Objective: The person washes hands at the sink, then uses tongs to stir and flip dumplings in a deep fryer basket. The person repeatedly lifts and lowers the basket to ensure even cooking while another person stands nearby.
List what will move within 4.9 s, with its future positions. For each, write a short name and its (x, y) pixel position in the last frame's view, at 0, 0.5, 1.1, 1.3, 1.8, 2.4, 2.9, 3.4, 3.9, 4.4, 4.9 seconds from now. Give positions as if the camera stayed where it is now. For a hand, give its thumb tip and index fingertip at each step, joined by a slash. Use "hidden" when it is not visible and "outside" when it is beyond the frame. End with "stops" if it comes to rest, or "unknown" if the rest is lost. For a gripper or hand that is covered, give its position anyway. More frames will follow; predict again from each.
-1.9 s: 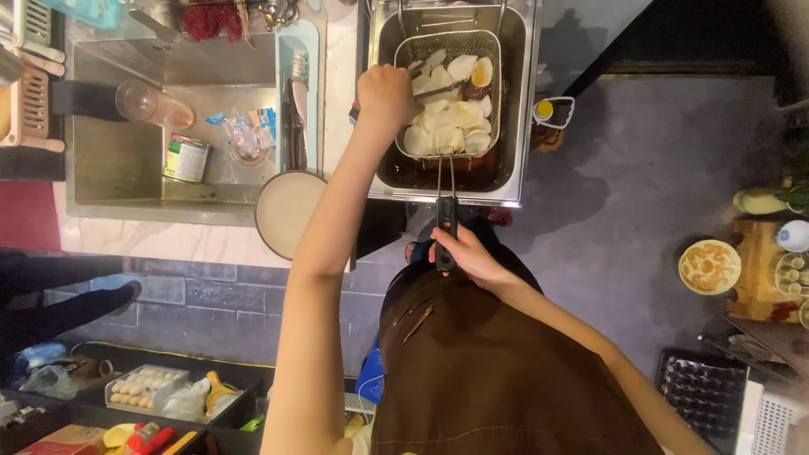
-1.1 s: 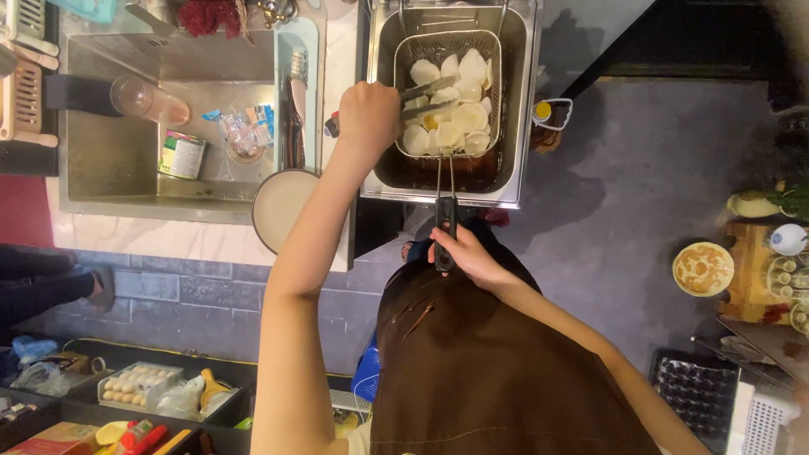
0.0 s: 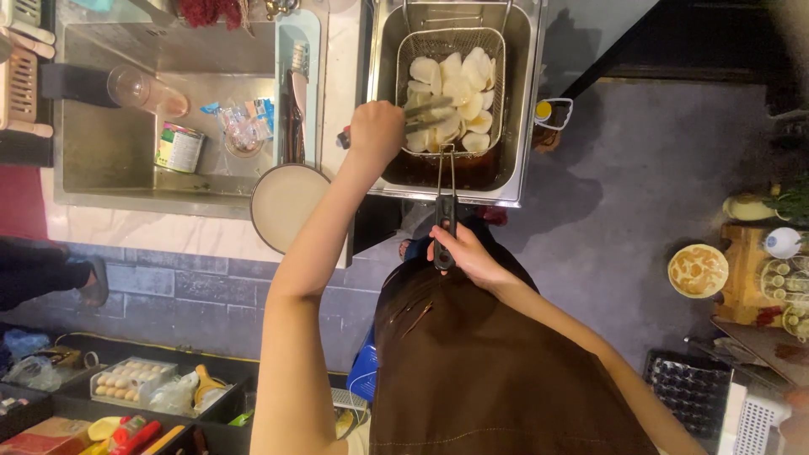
metal tongs with red and black grips: (402, 120) (398, 126) (398, 114) (398, 114) (408, 127) (400, 84) (386, 109) (398, 98) (400, 108) (411, 114) (426, 117)
left hand: (399, 139)/(390, 130) (387, 127)/(388, 130) (385, 119)/(386, 121) (385, 117)/(388, 119) (396, 127)/(399, 130) (393, 80)/(396, 81) (386, 109)/(385, 112) (395, 115)/(392, 113) (387, 103)/(390, 110) (418, 133)/(396, 115) (424, 141)/(408, 115)

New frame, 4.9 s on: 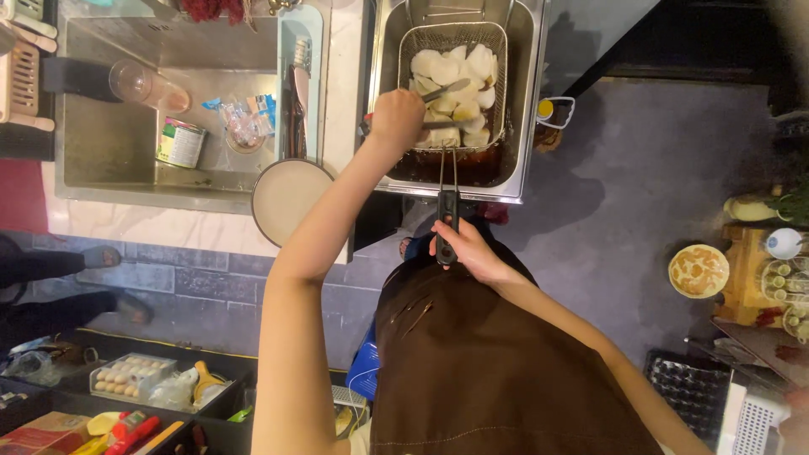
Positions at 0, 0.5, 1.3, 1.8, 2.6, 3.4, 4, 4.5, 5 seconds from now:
metal tongs with red and black grips: (421, 112) (423, 112) (395, 103) (402, 157) (397, 170) (410, 125) (391, 109) (402, 243) (485, 207)
wire fryer basket with black handle: (451, 97) (451, 96) (457, 94) (457, 91) (454, 93) (445, 101) (450, 127) stops
batch of white dumpling-like pieces: (454, 96) (453, 95) (455, 94) (456, 90) (454, 93) (448, 99) (452, 134) stops
left hand: (420, 136)/(403, 110) (424, 126)/(407, 118) (389, 131)/(364, 131) (396, 194)/(386, 192) (394, 200)/(382, 197) (400, 129)/(394, 130) (395, 129)/(374, 127) (424, 286)/(400, 280) (516, 242)/(488, 245)
right hand: (439, 223)/(434, 231) (439, 224)/(434, 231) (442, 222)/(436, 229) (443, 220)/(437, 228) (444, 221)/(437, 229) (454, 224)/(445, 242) (604, 201)/(601, 196) outside outside

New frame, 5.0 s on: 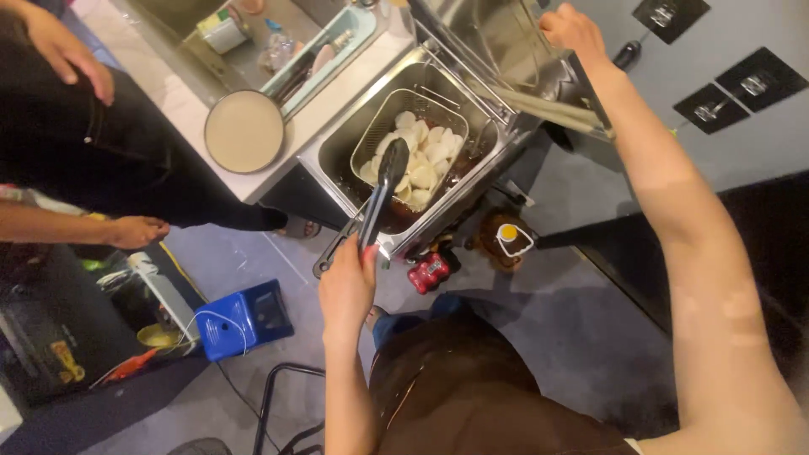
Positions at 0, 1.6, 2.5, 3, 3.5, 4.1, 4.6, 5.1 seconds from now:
metal tongs with red and black grips: (377, 209) (377, 211) (363, 218) (307, 147) (370, 86) (370, 86) (365, 79) (361, 76)
wire fryer basket with black handle: (407, 155) (407, 155) (407, 155) (369, 132) (372, 110) stops
batch of white dumpling-like pieces: (415, 158) (415, 158) (415, 158) (415, 158) (406, 125) (400, 124) (397, 115) (398, 115)
left hand: (374, 250)/(356, 238) (388, 253)/(364, 245) (360, 267)/(341, 259) (299, 166)/(291, 149) (363, 80)/(360, 78) (360, 88)/(356, 84) (351, 95)/(360, 58) (348, 96)/(361, 66)

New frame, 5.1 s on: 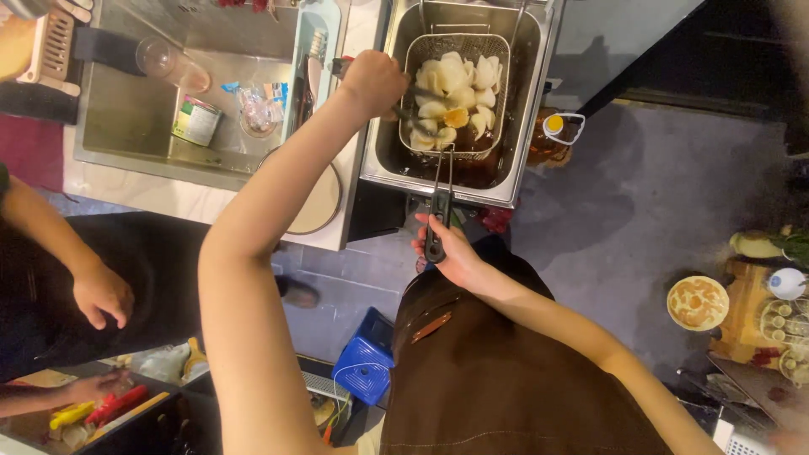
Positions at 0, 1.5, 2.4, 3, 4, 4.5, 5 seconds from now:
metal tongs with red and black grips: (398, 91) (392, 80) (385, 96) (396, 109) (387, 110) (390, 122) (405, 130)
wire fryer basket with black handle: (453, 104) (453, 100) (454, 101) (460, 106) (456, 91) (438, 110) (409, 111)
batch of white dumpling-like pieces: (455, 100) (455, 100) (455, 100) (460, 111) (453, 99) (441, 116) (413, 114)
left hand: (398, 118)/(391, 82) (386, 90)/(380, 71) (378, 98)/(375, 90) (384, 106)/(380, 110) (382, 179)/(357, 142) (387, 178)/(367, 142) (401, 175)/(377, 138)
right hand: (433, 216)/(418, 218) (433, 217)/(423, 210) (439, 206)/(424, 218) (439, 210)/(430, 221) (433, 194)/(417, 200) (436, 215)/(410, 218) (417, 232)/(404, 234)

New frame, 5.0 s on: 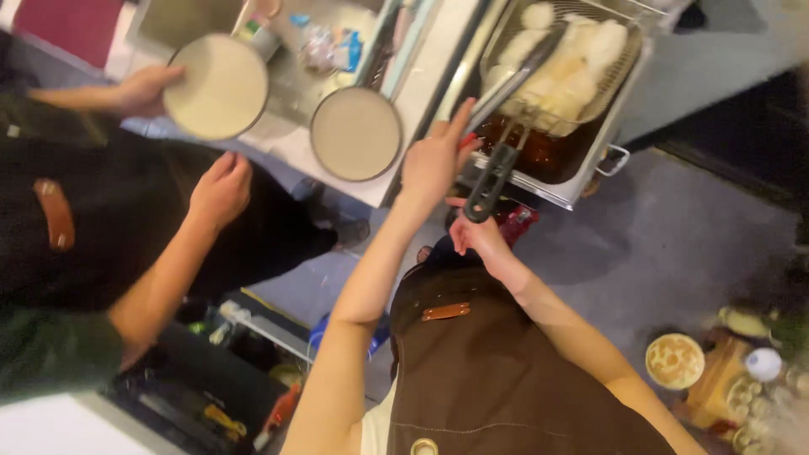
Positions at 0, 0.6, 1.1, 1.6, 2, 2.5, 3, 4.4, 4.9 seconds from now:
metal tongs with red and black grips: (498, 99) (520, 90) (517, 93) (515, 96) (505, 89) (471, 84) (465, 34) (481, 10) outside
batch of white dumpling-like pieces: (560, 70) (560, 70) (560, 70) (560, 70) (560, 70) (560, 70) (560, 70) (540, 26) (541, 26)
left hand: (475, 143)/(469, 97) (497, 145)/(482, 99) (501, 148)/(481, 101) (498, 149)/(478, 101) (492, 147)/(473, 99) (456, 125)/(445, 80) (455, 72)/(442, 6) (451, 47)/outside (426, 23)/outside
right hand: (464, 206)/(448, 205) (389, 174)/(388, 142) (397, 180)/(395, 150) (431, 219)/(426, 201) (445, 226)/(444, 228) (442, 223)/(431, 208) (433, 217)/(425, 207) stops

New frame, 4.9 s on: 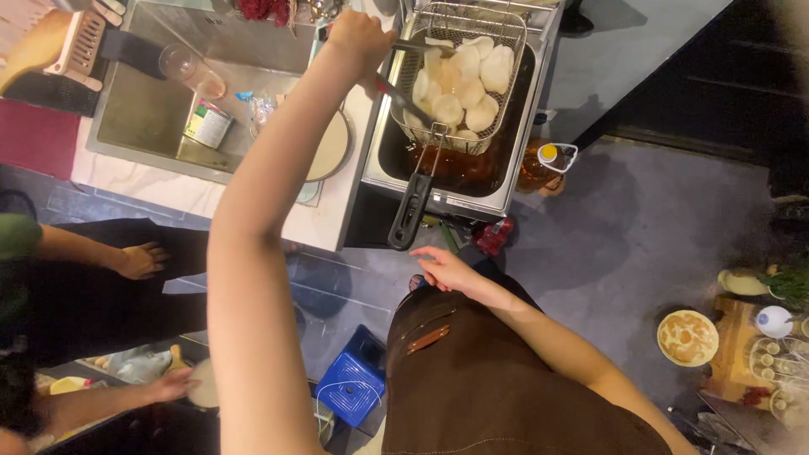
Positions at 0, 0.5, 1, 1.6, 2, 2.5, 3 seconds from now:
metal tongs with red and black grips: (396, 73) (407, 79) (422, 143) (401, 116) (417, 121) (422, 135) (489, 118)
batch of white dumpling-like pieces: (461, 86) (455, 109) stops
left hand: (368, 100)/(376, 40) (399, 113)/(383, 94) (412, 138)/(437, 163) (411, 147)/(376, 134) (431, 142)/(391, 129) (425, 152)/(389, 117) (422, 312)/(413, 310)
right hand: (420, 263)/(409, 256) (425, 265)/(416, 267) (392, 253)/(397, 224) (402, 311)/(398, 289) (427, 310)/(416, 292) (427, 343)/(413, 332) (459, 280)/(472, 225)

